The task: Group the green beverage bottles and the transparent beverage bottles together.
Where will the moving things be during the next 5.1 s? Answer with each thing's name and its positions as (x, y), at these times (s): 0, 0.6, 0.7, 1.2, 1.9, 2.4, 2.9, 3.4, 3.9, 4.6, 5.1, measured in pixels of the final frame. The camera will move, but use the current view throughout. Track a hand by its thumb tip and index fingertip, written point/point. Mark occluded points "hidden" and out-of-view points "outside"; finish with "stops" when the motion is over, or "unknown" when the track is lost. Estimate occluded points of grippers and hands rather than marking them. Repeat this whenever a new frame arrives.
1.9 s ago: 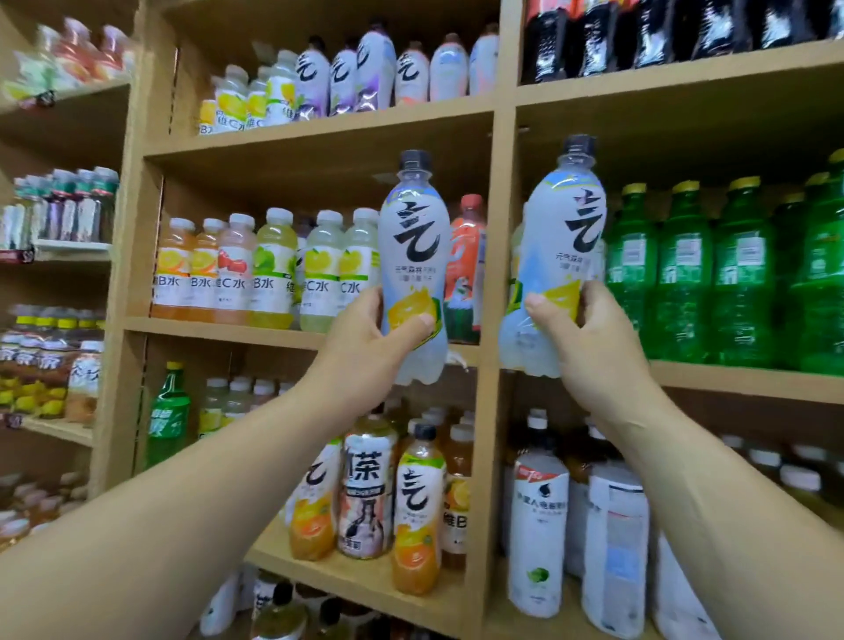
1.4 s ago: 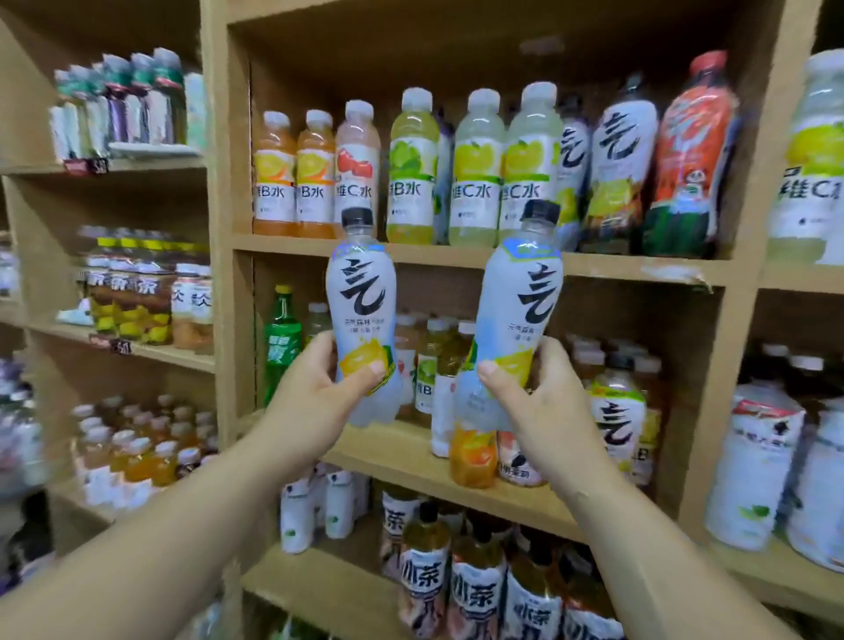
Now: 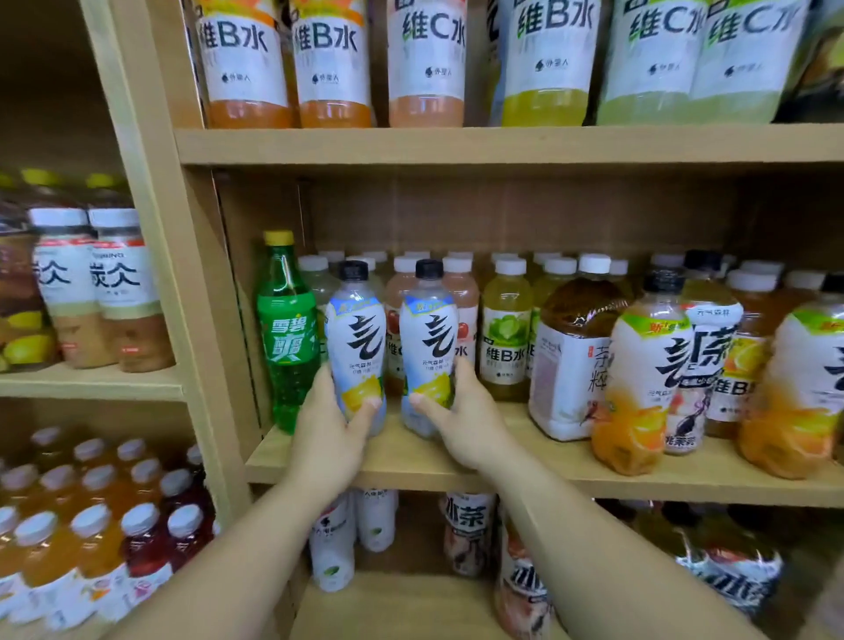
large amber tea bottle with white bird label: (576, 350) (576, 350) (576, 350) (573, 348) (550, 362) (778, 459) outside outside outside outside outside
left hand: (373, 399)/(355, 368) (385, 404)/(325, 362) (446, 407)/(401, 356) (607, 400)/(549, 351) (567, 421)/(526, 350) (746, 559)/(728, 431) outside outside outside outside outside
right hand: (410, 396)/(432, 367) (533, 400)/(552, 375) (589, 390)/(636, 361) (614, 434)/(667, 374) (617, 432)/(656, 384) (784, 482)/(774, 410) outside outside outside outside outside

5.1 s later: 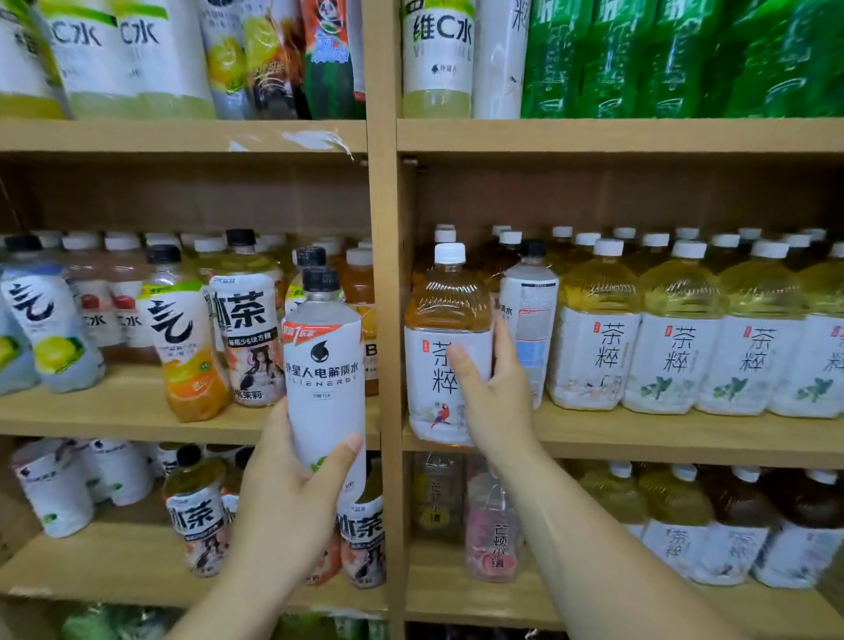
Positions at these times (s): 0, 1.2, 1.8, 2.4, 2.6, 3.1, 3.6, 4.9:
large amber tea bottle with white bird label: (448, 346) (443, 320) stops
white electrolyte water bottle with black cap: (324, 389) (322, 401) (345, 402) (225, 463) (145, 489) outside outside outside
white electrolyte water bottle with black cap: (529, 323) (529, 323) (529, 323) (480, 358) (347, 418) outside (18, 538) (96, 484)
left hand: (354, 431)/(323, 386) (348, 442)/(317, 399) (376, 440)/(342, 400) (265, 498)/(224, 459) (184, 521)/(143, 480) outside outside outside
right hand: (451, 348)/(474, 309) (441, 384)/(440, 320) (490, 327)/(552, 260) (443, 363)/(481, 305) (331, 419)/(357, 366) outside/(27, 485) (11, 561)/(48, 495) (78, 522)/(99, 516)

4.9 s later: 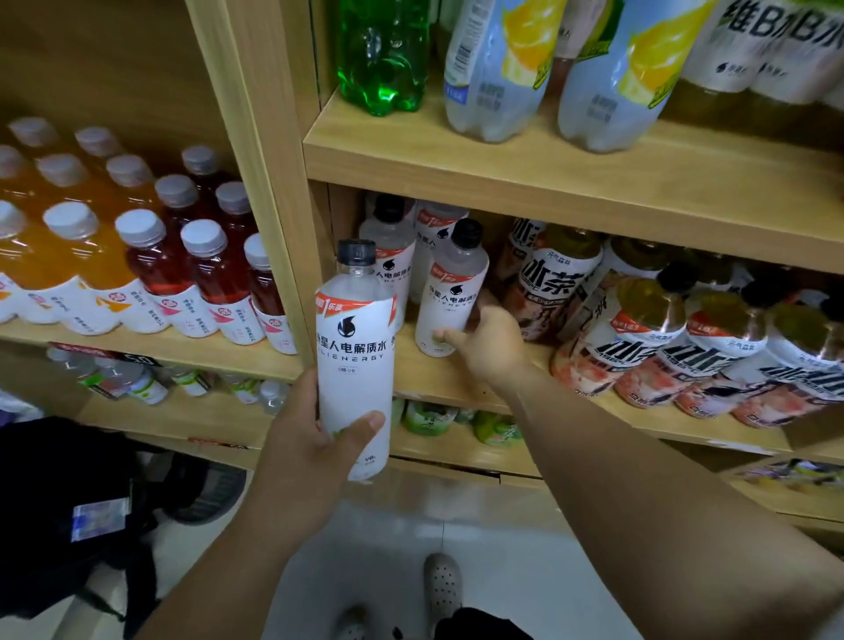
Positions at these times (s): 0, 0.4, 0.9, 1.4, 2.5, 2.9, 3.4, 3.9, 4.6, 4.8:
white electrolyte water bottle with black cap: (355, 363) (361, 360) (393, 322) (380, 311) (385, 303) stops
white electrolyte water bottle with black cap: (451, 289) (436, 276) stops
left hand: (373, 415)/(354, 367) (381, 409)/(361, 366) (407, 371)/(384, 329) (383, 355)/(360, 348) (458, 336)/(457, 311) (834, 264)/(838, 198) outside outside outside outside
right hand: (437, 331)/(461, 328) (428, 312)/(455, 285) (391, 345)/(405, 313) (374, 353)/(394, 301) (535, 321)/(544, 313) outside outside outside outside outside

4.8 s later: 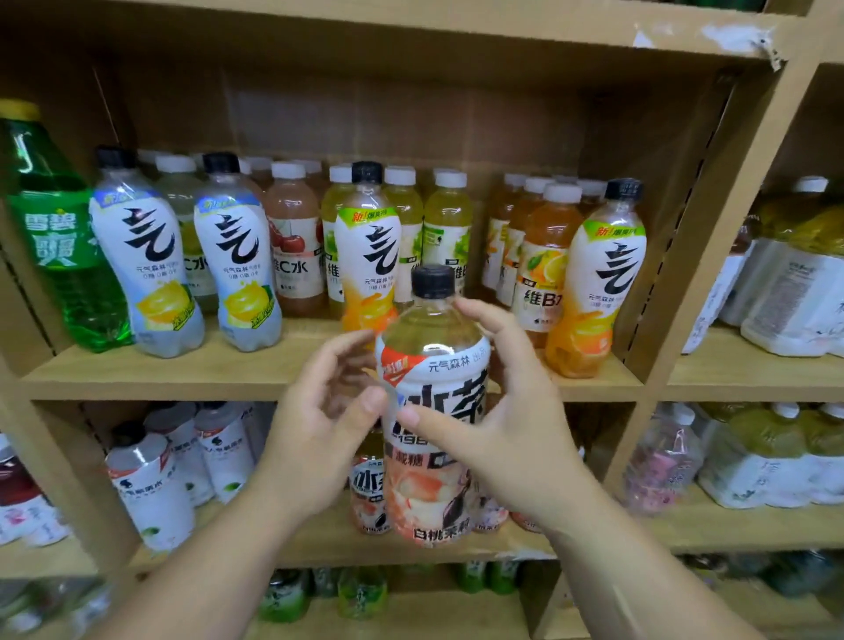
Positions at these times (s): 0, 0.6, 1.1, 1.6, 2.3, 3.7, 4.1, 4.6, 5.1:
orange sparkling water bottle with black cap: (368, 251) (368, 251) (368, 251) (368, 251) (366, 261) (352, 267) stops
orange sparkling water bottle with black cap: (597, 281) (597, 281) (597, 281) (597, 281) (612, 274) (416, 256) (415, 266) stops
large peach iced tea bottle with black cap: (431, 406) (298, 522) (314, 472) (321, 464) stops
left hand: (392, 381)/(378, 333) (315, 508)/(302, 457) (331, 467)/(312, 435) (339, 462)/(317, 424) (393, 308)/(329, 257) (372, 314)/(348, 274) (397, 38)/outside outside outside
right hand: (397, 414)/(447, 304) (293, 536)/(317, 448) (365, 484)/(372, 438) (376, 482)/(377, 438) (563, 325)/(609, 293) (386, 317)/(440, 261) outside outside outside

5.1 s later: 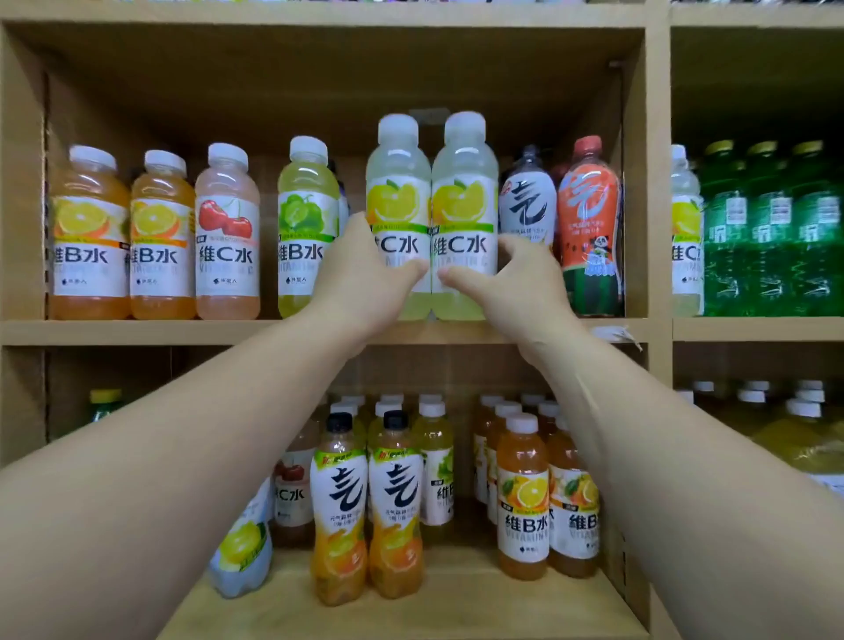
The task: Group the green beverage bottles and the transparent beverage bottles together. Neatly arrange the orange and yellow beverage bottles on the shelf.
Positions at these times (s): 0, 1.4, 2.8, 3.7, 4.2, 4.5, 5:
pale blue lemon sparkling water bottle: (163, 499) (163, 499) (163, 499) (159, 508) (283, 271) (380, 169) (418, 229)
pale blue lemon sparkling water bottle: (243, 548) (243, 548) (243, 548) (132, 515) (354, 283) (509, 179) (501, 220)
pale yellow vitamin C water bottle: (397, 218) (456, 516) (438, 485) stops
pale yellow vitamin C water bottle: (464, 216) (519, 525) (476, 506) stops
left hand: (423, 259)/(397, 234) (473, 583)/(430, 505) (186, 537)/(135, 494) (163, 546)/(147, 492) (296, 328)/(266, 261) (399, 197)/(366, 164) (442, 243)/(400, 221)
right hand: (439, 269)/(461, 260) (500, 599)/(527, 536) (244, 544)/(281, 485) (204, 542)/(240, 470) (376, 327)/(405, 270) (494, 217)/(515, 179) (479, 239)/(510, 222)

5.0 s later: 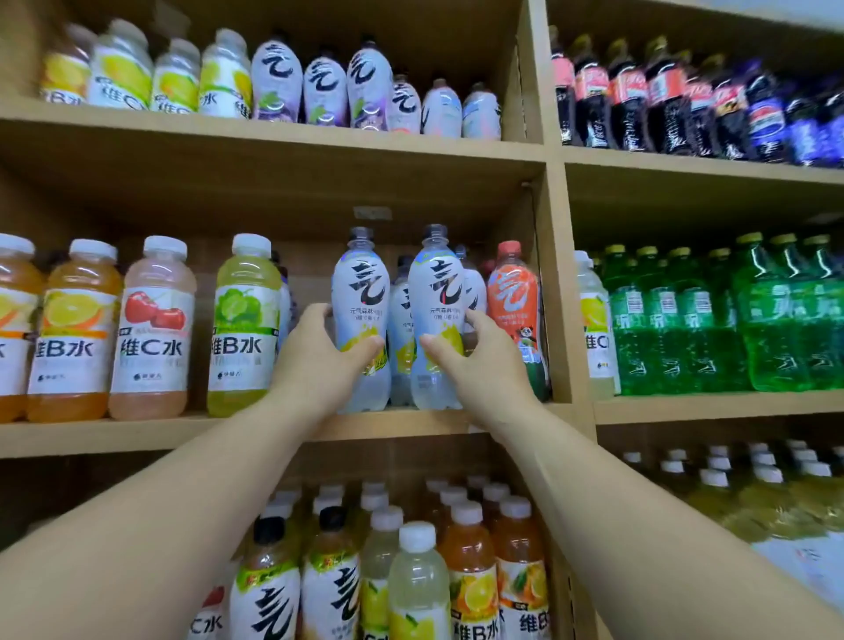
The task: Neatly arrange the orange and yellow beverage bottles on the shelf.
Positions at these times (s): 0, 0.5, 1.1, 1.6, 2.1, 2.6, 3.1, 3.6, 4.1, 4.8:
pale blue lemon sparkling water bottle: (437, 318) (417, 322) (418, 324) (417, 316) stops
pale yellow vitamin C water bottle: (595, 327) (595, 327) (595, 327) (595, 327) (591, 327) (629, 311) (493, 310) (166, 580) outside outside
left hand: (383, 335)/(342, 313) (374, 350)/(341, 297) (380, 359)/(341, 292) (550, 361)/(537, 311) (580, 373)/(556, 304) (591, 349)/(563, 298) (499, 303)/(471, 278) (206, 573)/(186, 524) outside/(118, 609) (85, 521)/(72, 484)
right hand: (417, 334)/(446, 315) (424, 348)/(448, 317) (416, 360)/(441, 315) (611, 332)/(614, 324) (577, 350)/(580, 328) (615, 342)/(616, 321) (476, 366)/(495, 312) outside/(208, 554) outside (170, 393)/(196, 385)

